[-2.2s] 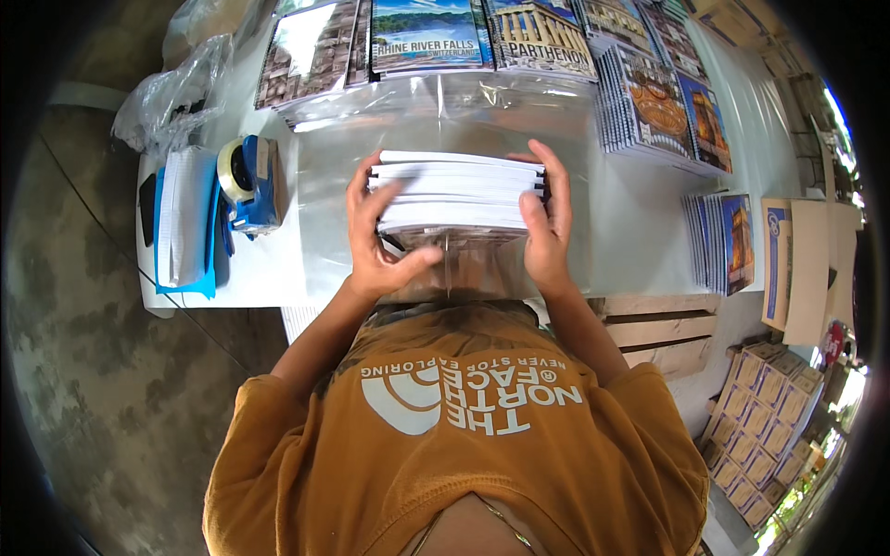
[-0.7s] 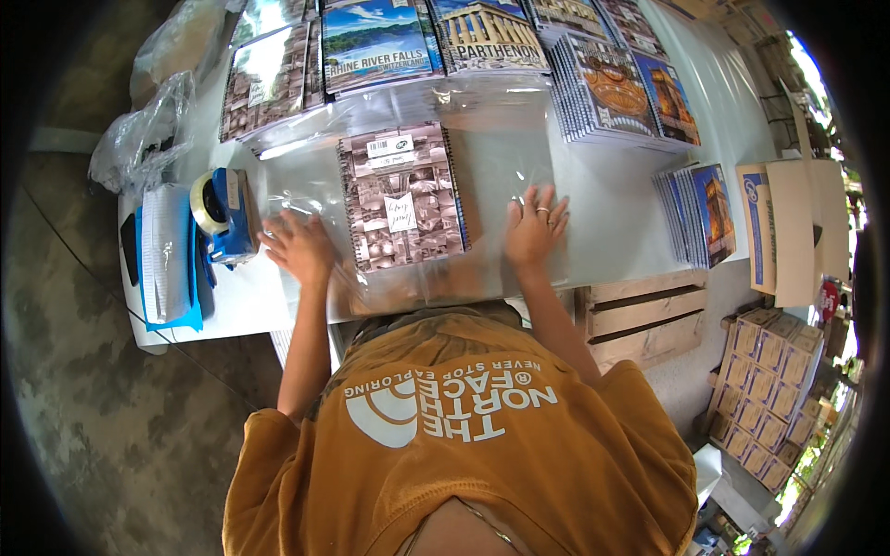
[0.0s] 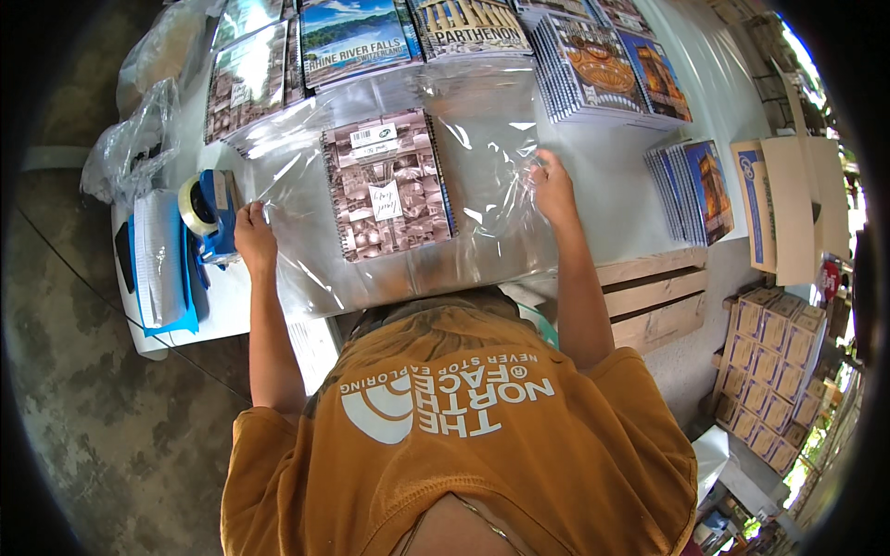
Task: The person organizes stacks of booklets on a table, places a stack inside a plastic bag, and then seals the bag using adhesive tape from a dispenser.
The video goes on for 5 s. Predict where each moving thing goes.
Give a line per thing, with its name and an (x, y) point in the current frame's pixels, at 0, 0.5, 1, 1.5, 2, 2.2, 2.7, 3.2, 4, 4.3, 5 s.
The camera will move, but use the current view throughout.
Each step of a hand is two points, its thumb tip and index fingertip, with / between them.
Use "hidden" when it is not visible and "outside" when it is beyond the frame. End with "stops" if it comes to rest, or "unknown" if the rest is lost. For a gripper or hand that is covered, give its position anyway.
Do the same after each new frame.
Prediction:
first stack of spiral notebooks: (388, 186) (388, 186) (388, 186) (388, 186) (388, 186) (388, 186) (388, 186) (388, 186) (388, 186) (388, 186) (371, 163)
clear plastic wrapping sheet: (400, 195) (398, 192) (400, 194) (390, 199) (394, 194) (395, 195) (396, 200) (395, 194) (395, 194) (395, 194) (371, 163)
left hand: (259, 200)/(258, 210) (262, 206)/(254, 210) (299, 215)/(297, 221) (405, 234)/(407, 181) (326, 1)/(311, 5) (402, 102)/(386, 98) (386, 192)/(370, 153) (246, 247)/(237, 241) (352, 171)/(362, 179) (338, 186)/(303, 183) (312, 196)/(292, 166)
right hand: (530, 163)/(531, 163) (514, 164)/(526, 161) (502, 170)/(506, 179) (396, 210)/(398, 209) (383, 215)/(394, 211) (385, 213)/(396, 212) (382, 211)/(391, 209) (395, 230)/(396, 229) (408, 224)/(377, 158) (399, 223)/(373, 137) (404, 137)/(425, 105)

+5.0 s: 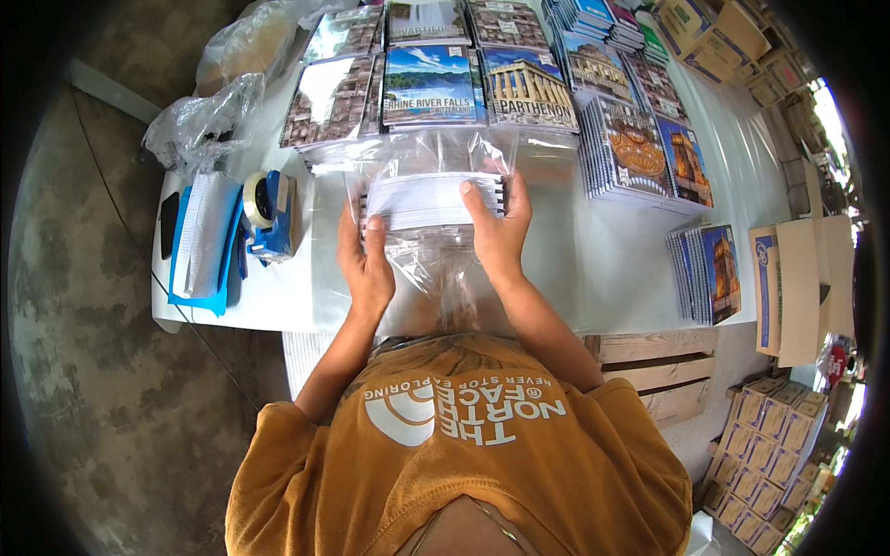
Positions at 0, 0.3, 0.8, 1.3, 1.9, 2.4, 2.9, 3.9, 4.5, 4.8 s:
first stack of spiral notebooks: (432, 204) (430, 197) (432, 184) (432, 182) (428, 183) (429, 186) (430, 181) (425, 187) (410, 170) (412, 193)
clear plastic wrapping sheet: (432, 204) (430, 195) (432, 185) (432, 185) (427, 184) (429, 184) (429, 193) (432, 197) (405, 170) (413, 182)
left hand: (377, 219)/(364, 189) (439, 241)/(420, 201) (410, 238)/(388, 165) (396, 197)/(355, 164) (432, 209)/(413, 158) (425, 115)/(425, 90) (257, 225)/(244, 214) (435, 221)/(435, 250) (332, 214)/(372, 179) (377, 160)/(360, 178)
right hand: (465, 189)/(487, 165) (458, 206)/(480, 166) (451, 222)/(493, 185) (452, 195)/(488, 150) (429, 212)/(430, 172) (433, 207)/(424, 178) (448, 206)/(445, 212) (451, 221)/(441, 197) (472, 200)/(503, 139) (431, 152)/(440, 159)

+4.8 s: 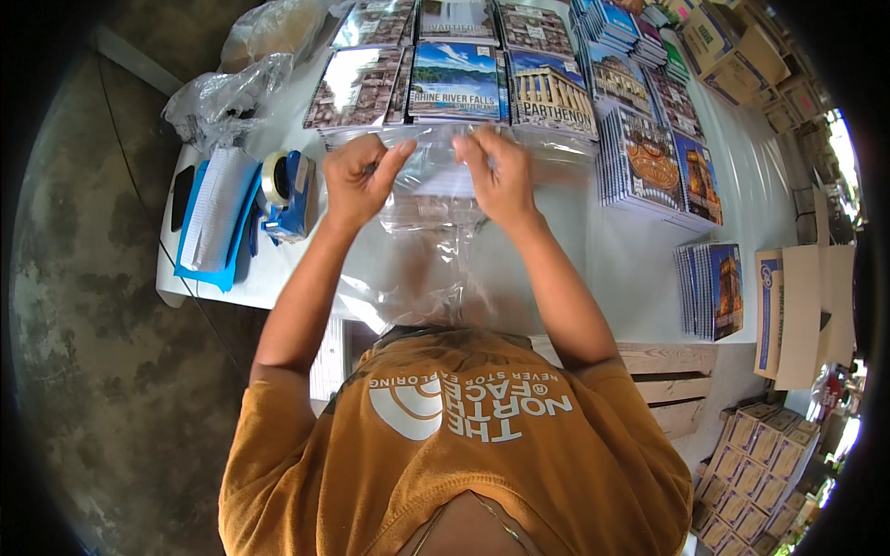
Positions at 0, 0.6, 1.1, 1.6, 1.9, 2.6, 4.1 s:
first stack of spiral notebooks: (438, 181) (434, 176) (432, 179) (428, 178) (427, 176) (425, 172) (415, 240)
clear plastic wrapping sheet: (438, 171) (433, 170) (433, 168) (431, 168) (434, 169) (418, 171) (416, 238)
left hand: (405, 146)/(386, 162) (387, 187)/(368, 160) (466, 223)/(421, 153) (426, 127)/(415, 118) (422, 192)/(435, 167) (271, 211)/(278, 219) (364, 226)/(394, 233)
right hand: (459, 143)/(467, 152) (406, 186)/(413, 145) (437, 209)/(451, 164) (427, 206)/(421, 175) (443, 192)/(445, 179) (434, 199)/(435, 205) (454, 249)/(438, 231)

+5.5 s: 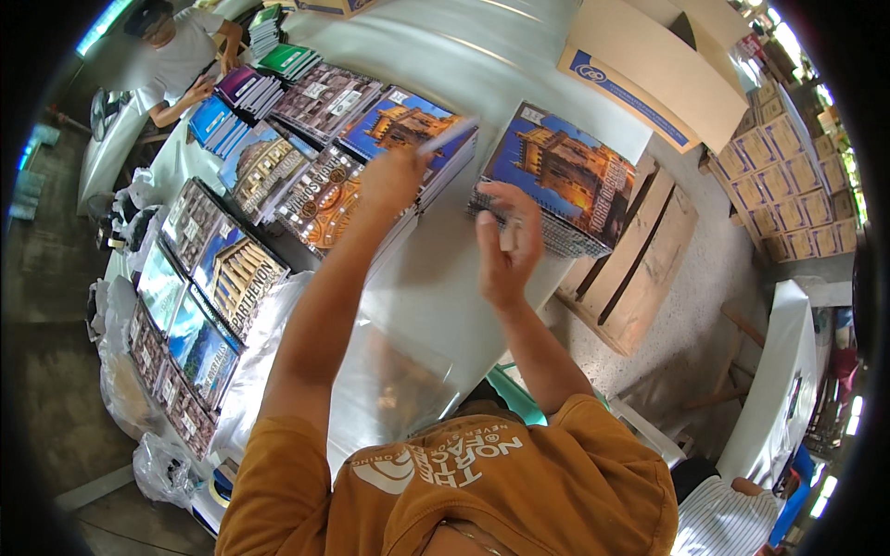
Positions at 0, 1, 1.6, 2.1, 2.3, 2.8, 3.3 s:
Hagia Sophia notebook: (327, 202) (237, 250) (308, 420) (307, 437) stops
castle notebook with sepia back: (406, 133) (452, 285) (324, 413) (334, 410) stops
domed museum notebook: (267, 170) (267, 170) (267, 170) (267, 170) (267, 170) (268, 168) (222, 252)
sepia collage notebook: (325, 101) (325, 101) (325, 101) (325, 101) (325, 101) (336, 100) (240, 111)
left hand: (430, 158)/(408, 158) (213, 307)/(217, 301) (256, 430)/(257, 422) (251, 404)/(228, 391) (237, 303)/(220, 281) (268, 186)/(224, 196) (150, 295)/(153, 291)
right hand: (485, 213)/(493, 190) (504, 325)/(500, 284) (328, 398)/(327, 398) (285, 331)/(277, 306) (280, 173)/(277, 159) (358, 95)/(385, 72) (292, 124)/(294, 109)

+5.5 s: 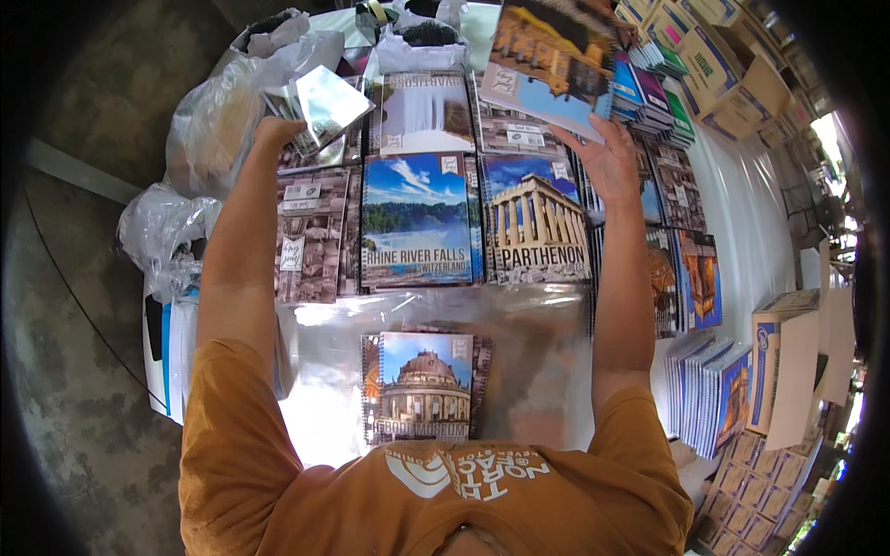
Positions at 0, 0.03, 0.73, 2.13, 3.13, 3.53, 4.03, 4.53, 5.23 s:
colorful cathedral notebook: (320, 111) (335, 109) (429, 375) (398, 400) hidden hidden hidden hidden hidden
yellow palace notebook with sepia back: (549, 58) (569, 73) (420, 447) hidden hidden hidden hidden hidden hidden
Rhine River Falls notebook: (416, 221) (416, 221) (416, 221) (431, 202) hidden hidden hidden hidden hidden
Parthenon notebook: (534, 220) (534, 220) (534, 220) (554, 219) (432, 401) (433, 397) hidden hidden hidden
sepia collage notebook: (309, 234) (309, 234) (309, 234) (309, 234) (318, 227) (293, 201) (406, 385) (422, 395) hidden
second stack of spiral notebooks: hidden hidden hidden hidden (426, 397) (429, 393) (427, 417) (422, 404) (438, 459)
left hand: (314, 117)/(298, 116) (311, 121)/(296, 119) (360, 387)/(363, 387) (487, 213)/(449, 180) (301, 250)/(285, 234) (296, 290)/(298, 267) (354, 415)/(357, 408) (409, 400)/(364, 365) (401, 471)/(356, 370)
right hand: (607, 112)/(594, 105) (622, 120)/(609, 109) (496, 381)/(479, 371) (515, 229)/(552, 214) (490, 391)/(470, 375) (488, 389)/(486, 370) (483, 379)/(475, 378) (433, 412)/(440, 381) (475, 477)/(515, 395)

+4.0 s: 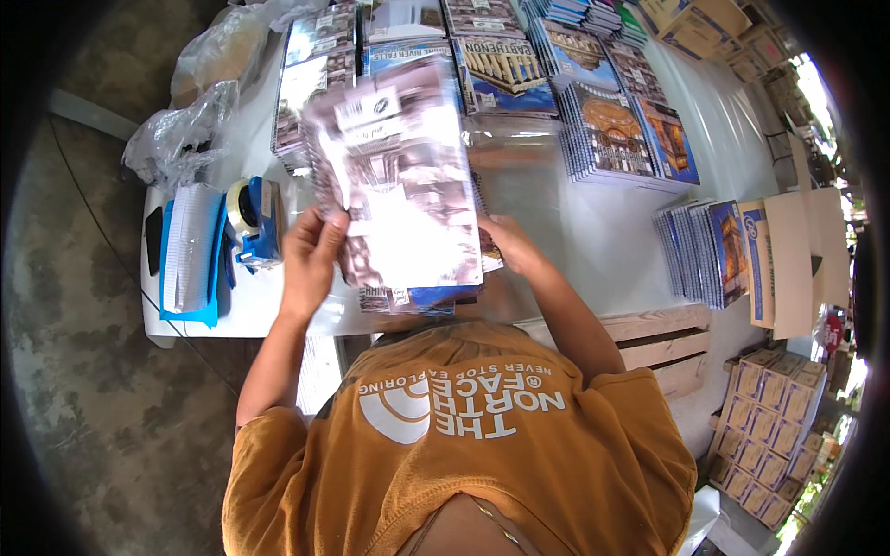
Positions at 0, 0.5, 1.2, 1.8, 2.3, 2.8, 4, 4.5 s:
sepia collage notebook: (396, 181) (414, 238) hidden hidden hidden hidden hidden hidden
second stack of spiral notebooks: (421, 264) (415, 243) (437, 237) (441, 242) (424, 220) stops
left hand: (347, 223)/(349, 224) (401, 246)/(354, 230) (399, 280)/(348, 194) (400, 285)/(379, 228) (394, 226)/(385, 262) (340, 229)/(326, 223) (337, 216)/(321, 215) (412, 228)/(409, 237)
right hand: (471, 216)/(463, 226) (426, 244)/(430, 224) (480, 277)/(503, 193) (467, 273)/(484, 211) (445, 224)/(468, 254) (531, 226)/(547, 223) (553, 215)/(556, 213) (477, 215)/(481, 224)

